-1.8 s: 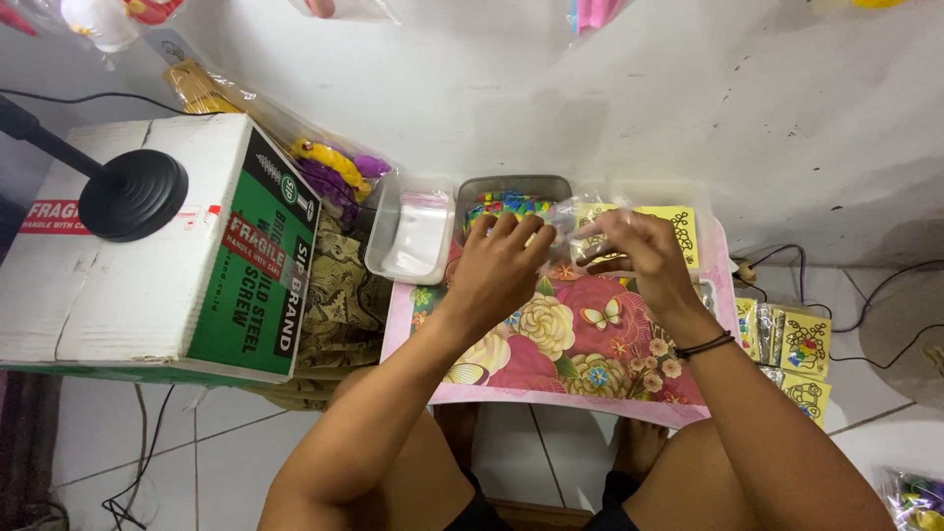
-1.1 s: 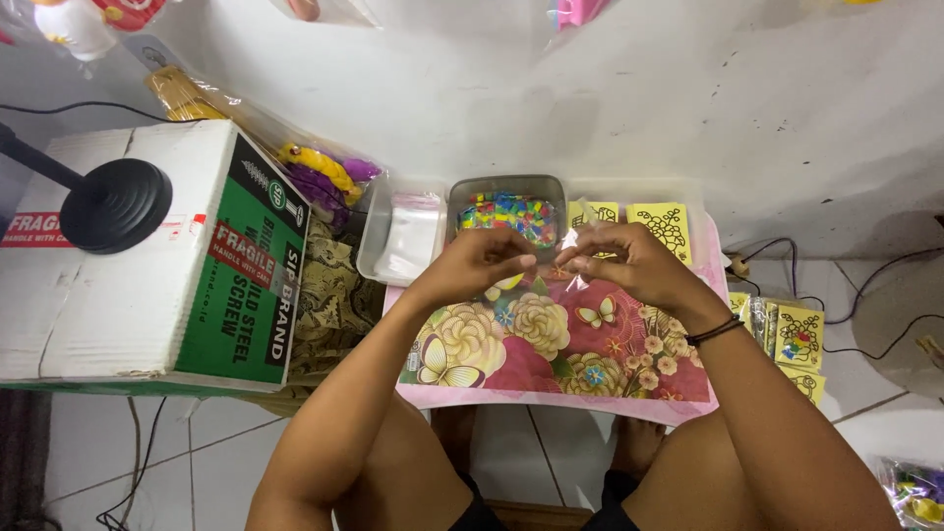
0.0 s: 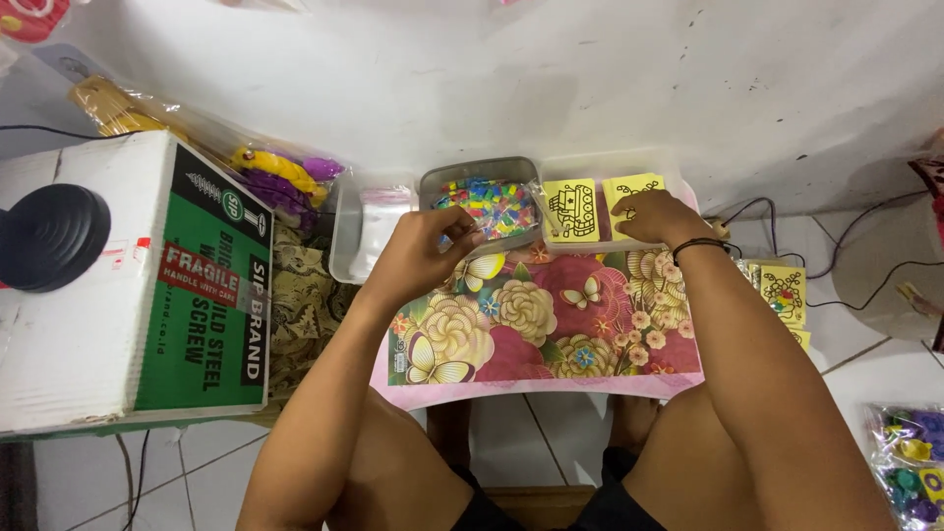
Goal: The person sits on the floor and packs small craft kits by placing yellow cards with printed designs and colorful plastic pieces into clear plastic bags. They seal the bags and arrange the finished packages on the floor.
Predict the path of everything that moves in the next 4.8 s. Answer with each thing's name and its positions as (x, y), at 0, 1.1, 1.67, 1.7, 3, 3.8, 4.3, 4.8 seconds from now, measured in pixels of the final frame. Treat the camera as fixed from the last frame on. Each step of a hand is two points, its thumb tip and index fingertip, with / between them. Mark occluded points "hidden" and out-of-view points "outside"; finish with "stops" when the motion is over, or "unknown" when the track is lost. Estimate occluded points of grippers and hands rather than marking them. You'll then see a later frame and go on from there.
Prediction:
clear plastic bag: (510, 223) (511, 227) (513, 223) (513, 222) (520, 261) (522, 263) (549, 273) (541, 227)
yellow card with flower design: (634, 202) (643, 168) (610, 165) (611, 160) (582, 257) (587, 258) (568, 286) (544, 225)
left hand: (475, 241)/(473, 237) (473, 244)/(474, 241) (487, 251)/(480, 252) (487, 252)/(481, 253) (478, 265)/(483, 268) (486, 268)/(489, 271) (507, 287)/(508, 292) (498, 249)/(498, 252)
right hand: (622, 228)/(618, 217) (643, 170)/(625, 165) (652, 176)/(669, 119) (651, 180)/(679, 107) (585, 224)/(576, 211) (585, 225)/(580, 217) (564, 266)/(560, 237) (589, 199)/(589, 162)

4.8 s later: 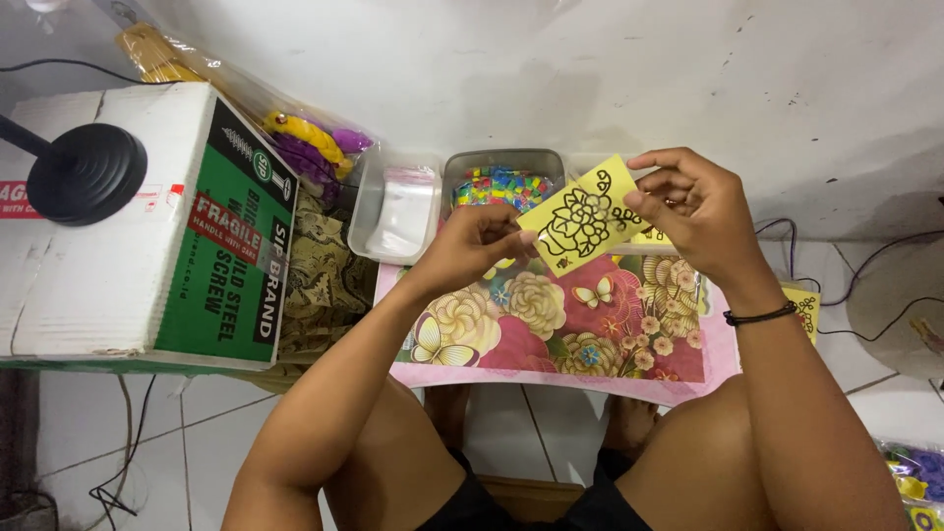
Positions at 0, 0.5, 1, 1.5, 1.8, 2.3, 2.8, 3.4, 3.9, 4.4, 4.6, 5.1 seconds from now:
clear plastic bag: (575, 221) (562, 235) (559, 255) (554, 255) (565, 226) (572, 249) (580, 215) (541, 206) (446, 169) (461, 177) stops
yellow card with flower design: (586, 215) (558, 243) (554, 263) (549, 262) (556, 232) (557, 258) (557, 220) (519, 210) (430, 177) (444, 183) stops
left hand: (529, 239)/(528, 242) (527, 244)/(533, 243) (542, 238)/(547, 236) (542, 237)/(550, 220) (517, 220)/(524, 208) (523, 236)/(534, 225) (520, 228)/(521, 203) (492, 217)/(501, 209) (415, 189)/(410, 198) (424, 200)/(425, 197) stops
right hand: (628, 197)/(632, 160) (606, 200)/(587, 202) (590, 232)/(585, 222) (600, 245)/(589, 225) (610, 225)/(606, 201) (612, 226)/(597, 200) (618, 198)/(616, 170) (600, 191)/(593, 179) (525, 269)/(515, 255) (467, 293)/(447, 260) (464, 292)/(448, 269) (463, 275)/(454, 274)

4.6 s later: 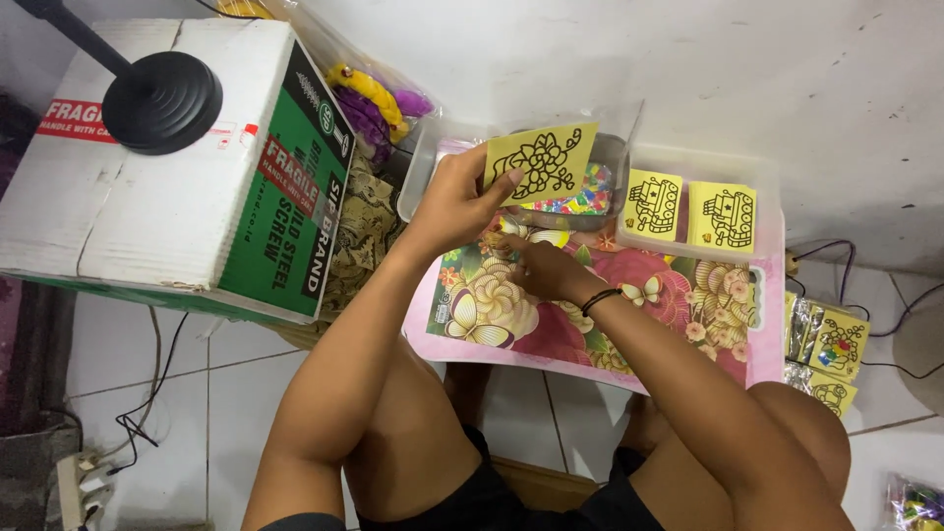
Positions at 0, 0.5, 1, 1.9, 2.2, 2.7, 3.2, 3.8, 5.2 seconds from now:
clear plastic bag: (559, 158) (558, 161) (559, 164) (560, 162) (563, 156) (576, 162) (610, 180) (626, 150) (625, 212)
yellow card with flower design: (540, 164) (540, 165) (541, 168) (542, 167) (541, 161) (550, 166) (577, 183) (602, 164) (626, 224)
left hand: (512, 174)/(516, 179) (515, 174)/(521, 174) (515, 179)/(523, 175) (516, 180)/(524, 174) (515, 179)/(518, 177) (531, 178)/(524, 183) (549, 192)/(552, 193) (576, 182)/(582, 181) (612, 218)/(593, 195)
right hand: (516, 276)/(501, 249) (519, 257)/(508, 256) (514, 253)/(507, 252) (524, 204)/(528, 203) (557, 185)/(556, 173) (693, 156)/(688, 149) (730, 164)/(726, 156) (802, 139)/(739, 105) (643, 237)/(640, 200)

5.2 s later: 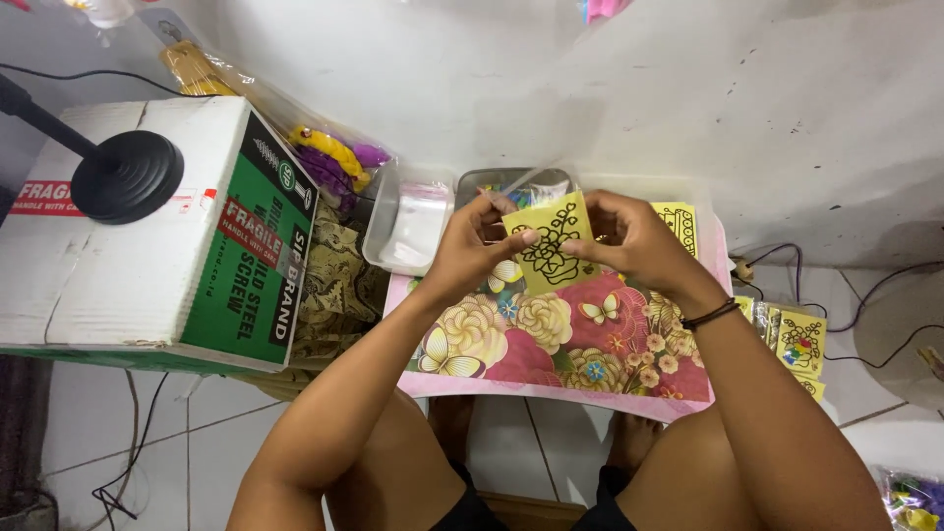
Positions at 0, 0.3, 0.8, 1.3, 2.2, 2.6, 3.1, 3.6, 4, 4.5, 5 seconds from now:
clear plastic bag: (547, 232) (546, 236) (549, 245) (542, 238) (598, 222) (603, 224) (603, 225) (594, 258) (588, 262) (589, 268) (586, 277)
yellow card with flower design: (550, 242) (549, 248) (551, 260) (545, 249) (604, 238) (608, 238) (609, 238) (600, 268) (597, 274) (595, 279) (590, 282)
small packet of colorful plastic pieces: hidden hidden hidden hidden hidden hidden (504, 214) (513, 195) (525, 213) (541, 240) (553, 267)
left hand: (536, 238)/(519, 219) (537, 241)/(521, 223) (540, 251)/(525, 231) (538, 244)/(518, 227) (496, 235)/(491, 229) (507, 231)/(486, 235) (502, 218)/(482, 217) (502, 198)/(498, 176) (509, 215)/(513, 189) (524, 258)/(521, 226) (545, 270)/(535, 232)
right hand: (564, 251)/(560, 220) (559, 240)/(557, 226) (580, 214)/(585, 211) (556, 253)/(554, 227) (617, 235)/(611, 212) (619, 234)/(613, 214) (623, 234)/(616, 218) (598, 264)/(625, 259) (595, 266)/(611, 262) (592, 271)/(585, 253) (586, 274)/(574, 251)

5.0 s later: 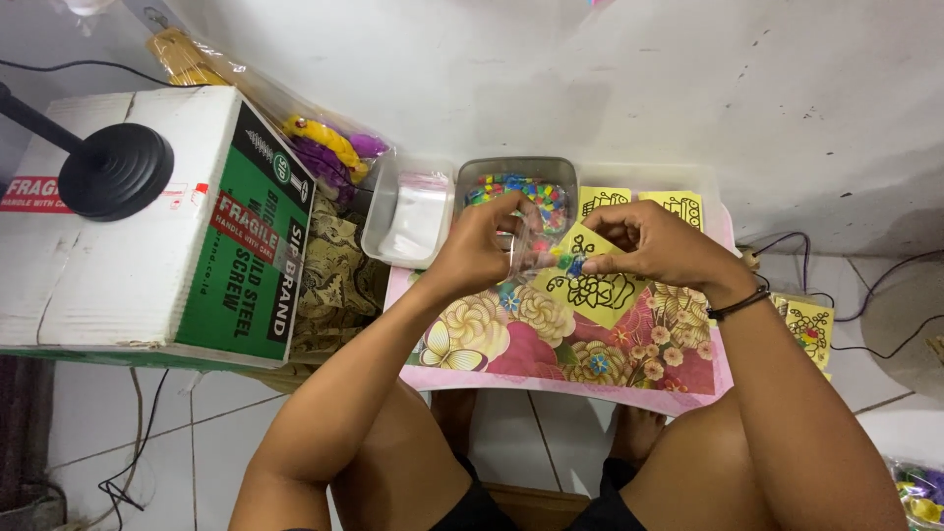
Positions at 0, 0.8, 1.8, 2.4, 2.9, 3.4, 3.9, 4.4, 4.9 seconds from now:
clear plastic bag: (590, 270) (589, 207) (562, 216) (566, 209) (568, 210) (556, 223) (558, 222) (561, 220) (575, 220)
yellow card with flower design: (594, 276) (589, 227) (557, 232) (561, 227) (563, 228) (554, 239) (556, 236) (561, 229) (577, 222)
small packet of colorful plastic pieces: (558, 261) (586, 207) (554, 225) (561, 222) (566, 227) (554, 246) (555, 257) (554, 247) (578, 238)
left hand: (549, 264)/(538, 224) (507, 184)/(508, 153) (543, 225)/(520, 232) (534, 223)/(529, 220) (540, 228)/(537, 218) (534, 219)/(524, 227) (526, 207)/(537, 210) (523, 205)/(539, 209) (528, 210)/(534, 203)
right hand: (591, 267)/(578, 244) (598, 219)/(604, 198) (577, 238)/(571, 212) (587, 219)/(581, 207) (599, 200)/(596, 212) (595, 204)/(589, 203) (600, 203)/(595, 196) (587, 210)/(584, 182) (590, 205)/(592, 189)

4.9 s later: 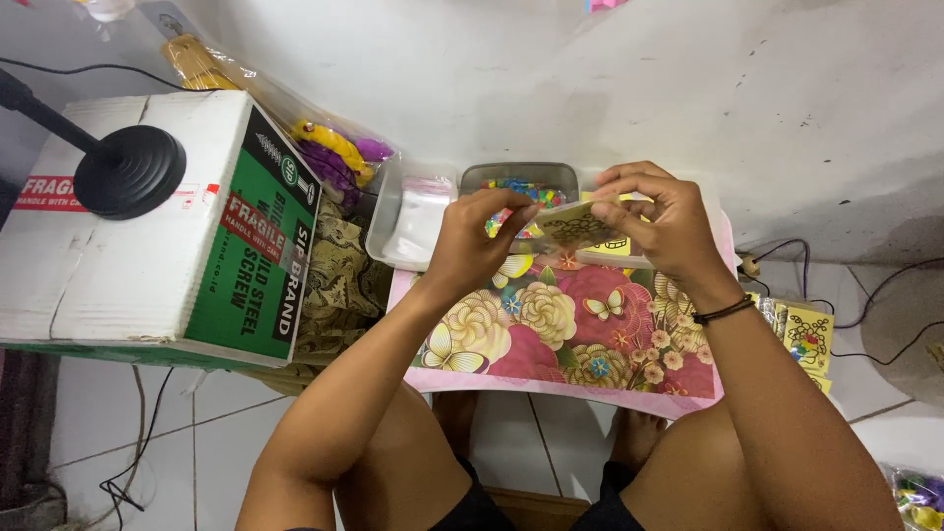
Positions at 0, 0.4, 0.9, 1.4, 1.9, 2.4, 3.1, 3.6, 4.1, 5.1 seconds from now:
clear plastic bag: (578, 223) (589, 237) (578, 242) (626, 197) outside (861, 434) (734, 327) (729, 322) (729, 321) hidden
yellow card with flower design: (580, 224) (589, 238) (578, 242) (626, 197) outside (861, 434) (734, 327) (730, 321) (729, 321) hidden
small packet of colorful plastic pieces: (581, 240) (597, 261) (580, 271) (633, 231) (905, 355) (840, 450) hidden hidden hidden hidden
left hand: (532, 212)/(538, 205) (540, 230)/(542, 226) (530, 218)/(526, 223) (538, 218)/(544, 210) (549, 276)/(542, 264) (528, 292)/(526, 280) (514, 294)/(506, 283) (506, 295)/(503, 285) (504, 299)/(503, 285) (485, 310)/(462, 309)
right hand: (593, 207)/(595, 192) (599, 208)/(603, 203) (603, 198)/(608, 212) (657, 193)/(671, 188) outside (889, 461)/(913, 457) (751, 337)/(751, 332) (725, 331)/(730, 318) (760, 329)/(772, 307) (487, 222)/(477, 205)

